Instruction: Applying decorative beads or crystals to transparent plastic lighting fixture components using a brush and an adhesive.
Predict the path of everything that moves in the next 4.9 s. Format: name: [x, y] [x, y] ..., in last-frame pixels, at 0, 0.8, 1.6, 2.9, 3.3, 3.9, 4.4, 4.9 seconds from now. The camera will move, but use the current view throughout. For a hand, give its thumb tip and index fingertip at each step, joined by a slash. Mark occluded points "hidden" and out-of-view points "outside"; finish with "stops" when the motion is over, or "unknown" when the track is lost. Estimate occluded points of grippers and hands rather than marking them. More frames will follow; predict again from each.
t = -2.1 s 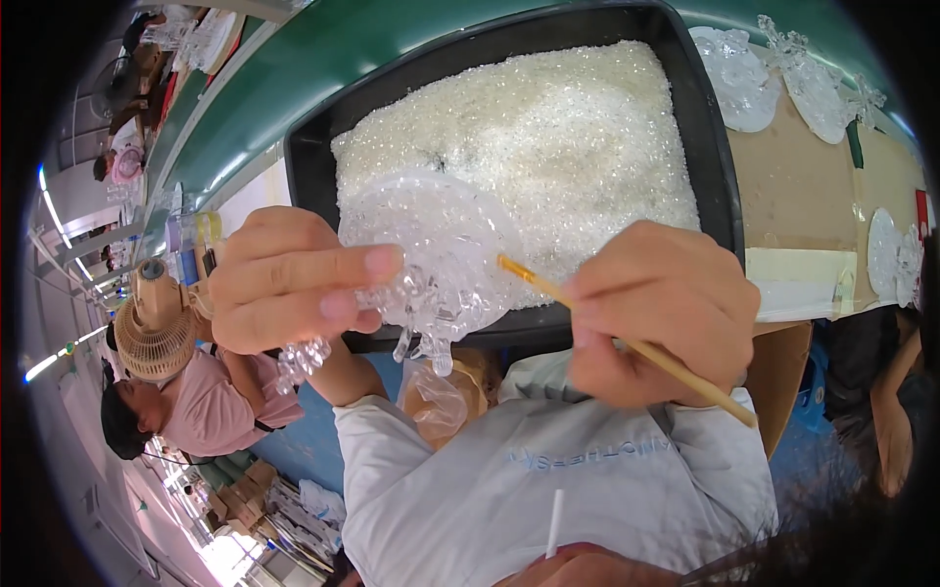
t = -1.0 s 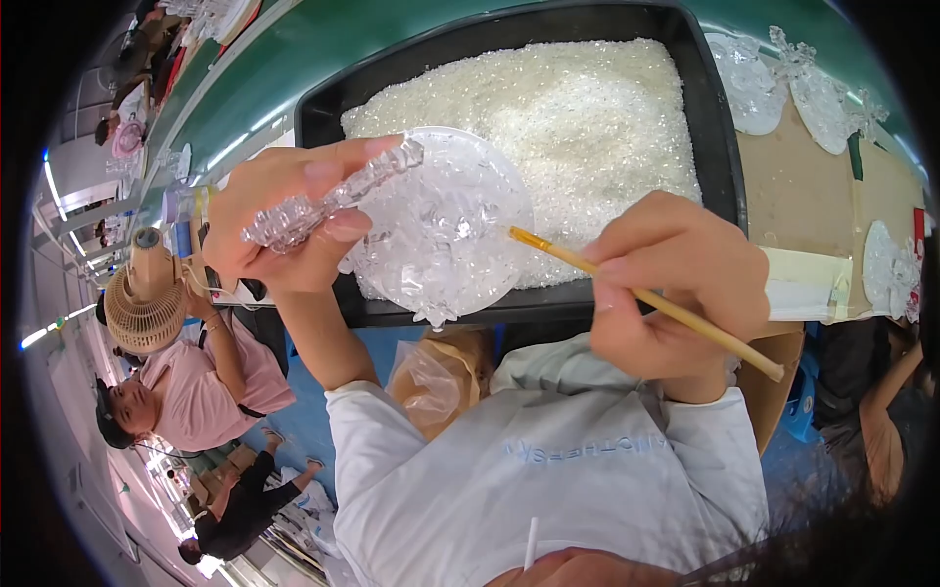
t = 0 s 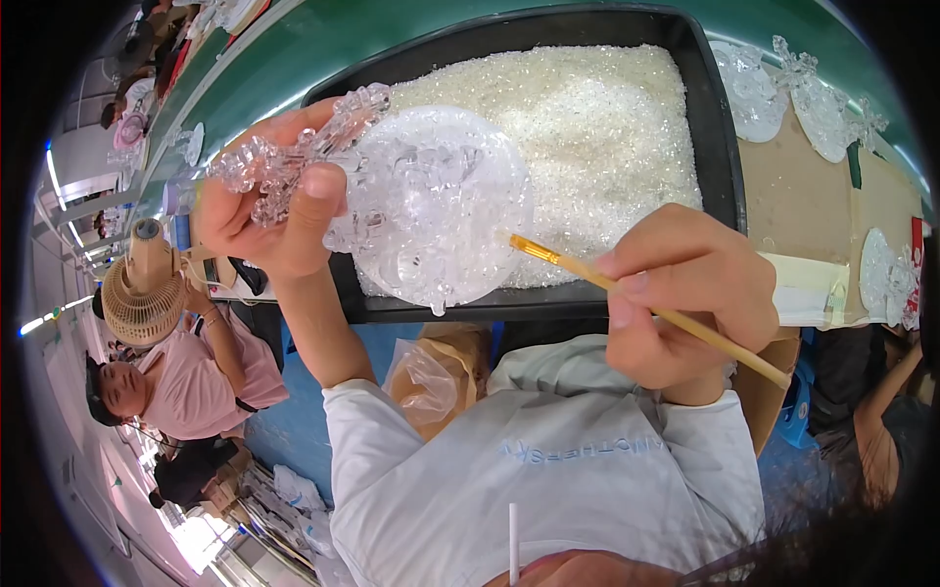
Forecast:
wooden brush with gold ferrule: [649, 305] [627, 314] [608, 300] [608, 307] [618, 311] [611, 313] [627, 311] [636, 295]
clear plastic ornament with round base: [433, 208] [436, 192] [437, 188] [451, 191] [453, 190] [460, 195] [461, 200] [462, 207]
left hand: [320, 177]/[290, 121] [359, 156]/[309, 121] [374, 164]/[333, 137] [377, 186]/[326, 154] [387, 190]/[332, 166] [392, 202]/[340, 185] [385, 207]/[331, 182] [386, 180]/[355, 153]
right hand: [619, 284]/[629, 276] [588, 279]/[601, 272] [564, 278]/[585, 262] [566, 288]/[587, 272] [577, 286]/[599, 281] [580, 285]/[584, 286] [584, 270]/[594, 272] [595, 261]/[607, 257]

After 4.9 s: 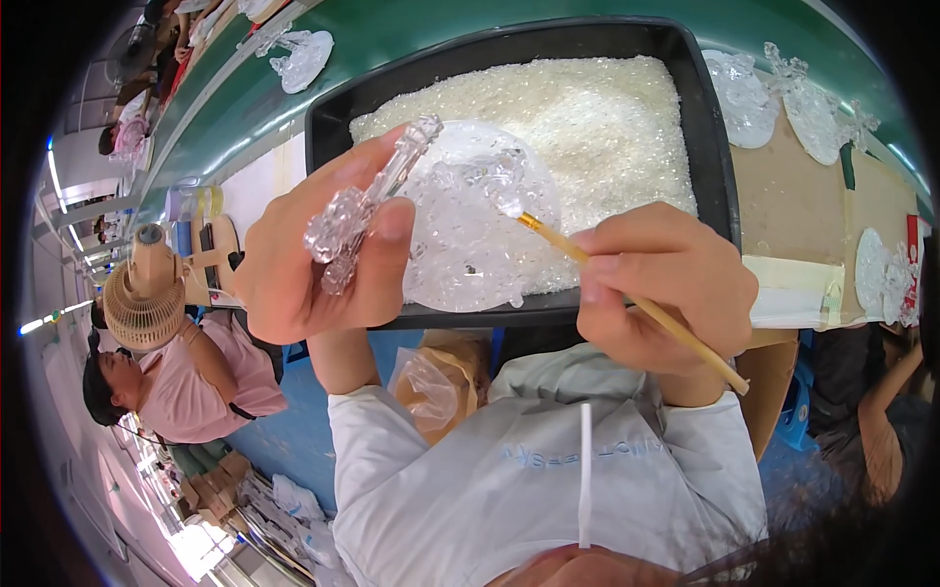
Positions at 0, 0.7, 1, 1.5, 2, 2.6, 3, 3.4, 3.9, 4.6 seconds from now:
wooden brush with gold ferrule: [632, 296] [592, 279] [551, 288] [628, 322] [643, 292] [611, 297] [666, 301] [580, 304] [611, 298] [605, 299]
clear plastic ornament with round base: [464, 214] [457, 220] [467, 227] [498, 228] [468, 260] [472, 266] [452, 216] [465, 224] stops
left hand: [392, 188]/[363, 162] [383, 167]/[345, 131] [400, 180]/[361, 146] [450, 201]/[415, 159] [428, 348]/[436, 353] [446, 357]/[455, 362] [404, 168]/[385, 125] [402, 159]/[380, 126] [403, 172]/[383, 128] [405, 157]/[382, 117]
right hand: [592, 265]/[603, 260] [562, 260]/[574, 258] [536, 267]/[527, 266] [593, 324]/[619, 318] [612, 291]/[637, 289] [583, 312]/[600, 297] [649, 305]/[684, 308] [551, 290]/[561, 292] [577, 286]/[575, 284] [573, 280]/[573, 284]

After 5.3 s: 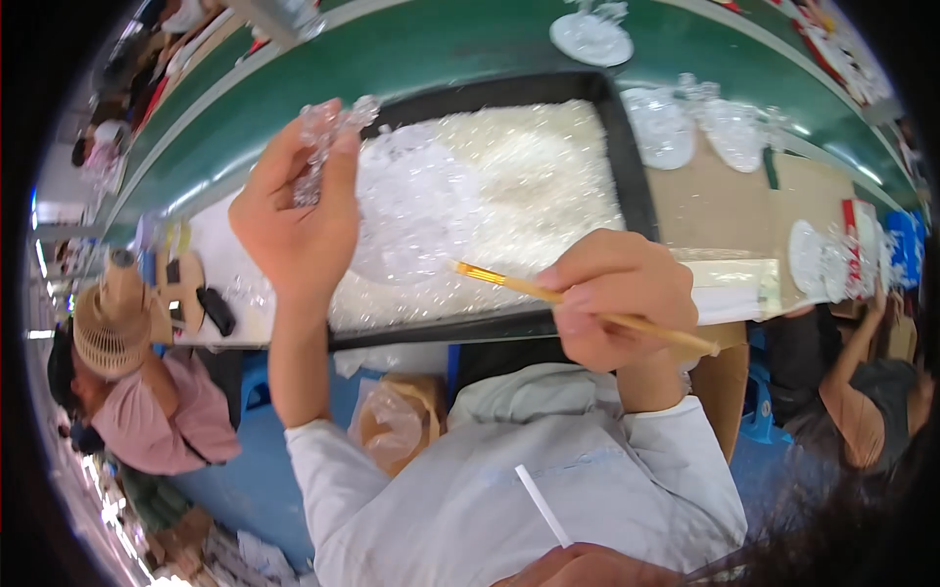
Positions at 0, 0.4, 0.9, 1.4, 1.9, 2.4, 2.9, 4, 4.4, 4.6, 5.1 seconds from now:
wooden brush with gold ferrule: [587, 307] [757, 287] [760, 334] [693, 276] [576, 177] [564, 224] [564, 252] [575, 127] [613, 163] [602, 171] [595, 179]
clear plastic ornament with round base: [408, 203] [491, 1] [561, 27] stops
clear plastic ornament with round base: [590, 38] [590, 38] [641, 45] [458, 77] [402, 234] [404, 222] [433, 239] [498, 155] [478, 127] [469, 120] [479, 127]
left hand: [346, 129]/[327, 104] outside [652, 17]/[634, 1] outside [387, 174]/[389, 139] [387, 163]/[377, 159] [432, 233]/[389, 212] [487, 218]/[475, 227] [449, 226]/[443, 208] [419, 209]/[421, 192] [445, 207]/[435, 191]
right hand: [560, 304]/[569, 296] [753, 271]/[761, 259] [767, 318]/[765, 306] [702, 256]/[694, 244] [570, 194]/[566, 192] [537, 239]/[530, 241] [576, 252]/[565, 250] [571, 168]/[525, 99] [572, 163]/[527, 74] [566, 151]/[518, 53] [576, 177]/[527, 73]

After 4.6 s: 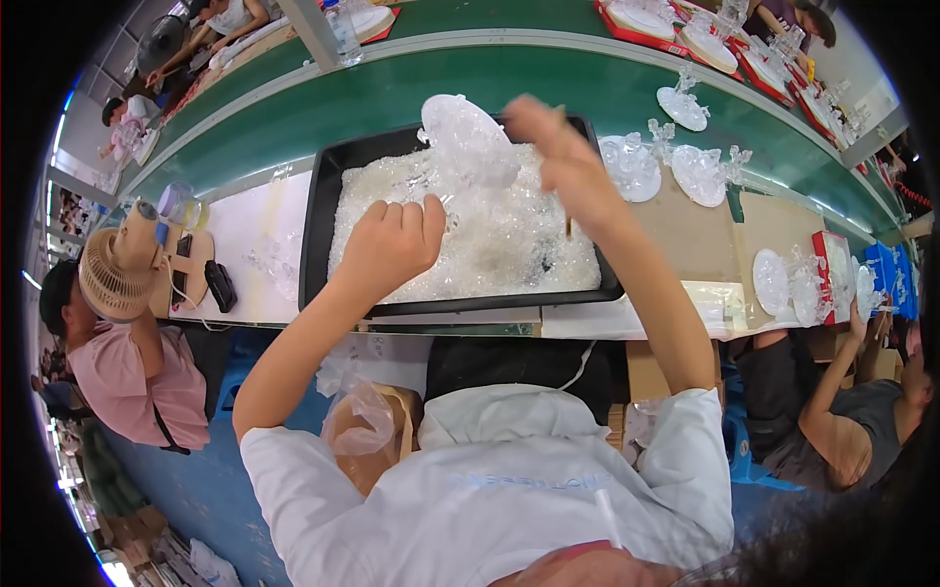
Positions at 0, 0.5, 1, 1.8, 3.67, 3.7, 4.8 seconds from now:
wooden brush with gold ferrule: [567, 191] [561, 196] [573, 191] [548, 224] [514, 246] [509, 246] [507, 281]
clear plastic ornament with round base: [467, 144] [474, 149] [482, 154] [478, 145] [432, 229] [432, 229] [427, 236]
left hand: [419, 216]/[423, 201] [440, 214]/[434, 202] [430, 179]/[451, 197] [419, 167]/[431, 184] [436, 123]/[426, 140] [436, 122]/[425, 142] [436, 115]/[426, 152]
right hand: [539, 173]/[509, 99] [545, 193]/[514, 114] [554, 186]/[527, 101] [525, 226]/[496, 120] [500, 245]/[504, 228] [494, 245]/[498, 230] [486, 274]/[473, 264]

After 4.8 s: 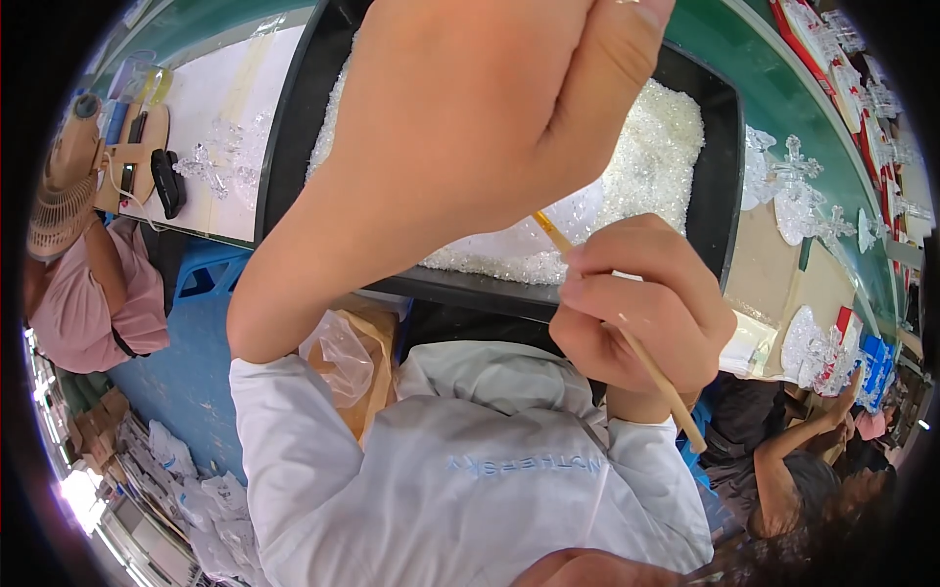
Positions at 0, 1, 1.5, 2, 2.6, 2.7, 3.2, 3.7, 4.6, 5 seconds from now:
wooden brush with gold ferrule: [617, 326] [638, 317] [685, 301] [691, 291] [688, 299] [694, 302] [709, 313] [709, 319] [751, 297] [708, 265]
clear plastic ornament with round base: [529, 227] [574, 188] [570, 169] [601, 185] [624, 172] [621, 160] [677, 162] [649, 162] [652, 201] [608, 178]
left hand: outside/[581, 51] [617, 33]/[595, 34] [595, 58]/[583, 32] [582, 82]/[589, 60] [598, 101]/[592, 98] [592, 107]/[589, 100] [630, 302]/[583, 192] [589, 380]/[538, 269] [595, 448]/[520, 301] [650, 239]/[648, 45]
right hand: [577, 281]/[579, 284] [598, 283]/[611, 283] [641, 265]/[657, 266] [641, 257]/[660, 246] [642, 261]/[662, 264] [644, 259]/[668, 262] [662, 266]/[690, 274] [657, 279]/[697, 279] [712, 256]/[721, 225] [647, 208]/[677, 184]

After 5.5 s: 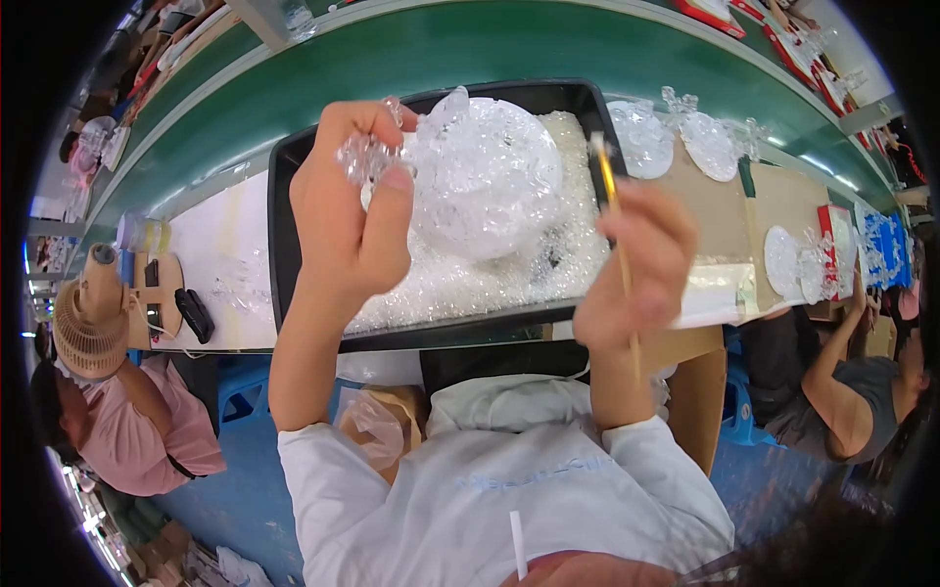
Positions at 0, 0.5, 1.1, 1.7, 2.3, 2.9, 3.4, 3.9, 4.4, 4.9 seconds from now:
wooden brush with gold ferrule: [621, 249] [551, 310] [554, 311] [589, 307] [571, 301] [574, 314] [588, 296] [586, 298] [583, 298] [586, 290]
clear plastic ornament with round base: [477, 176] [475, 145] [477, 155] [466, 166] [459, 165] [456, 167] [469, 167] [472, 164] [462, 174] [473, 183]
left hand: [391, 167]/[394, 134] [417, 209]/[334, 184] [427, 239]/[343, 209] [365, 197]/[303, 172] [364, 202]/[297, 173] [366, 205]/[294, 176] [390, 228]/[308, 210] [399, 250]/[327, 228] [388, 259]/[330, 233] [400, 246]/[375, 241]
right hand: [641, 281]/[612, 208] [511, 324]/[540, 301] [518, 331]/[554, 310] [545, 322]/[580, 300] [524, 297]/[561, 279] [526, 327]/[559, 302] [543, 310]/[582, 286] [544, 303]/[586, 290] [555, 297]/[577, 283] [553, 290]/[565, 272]

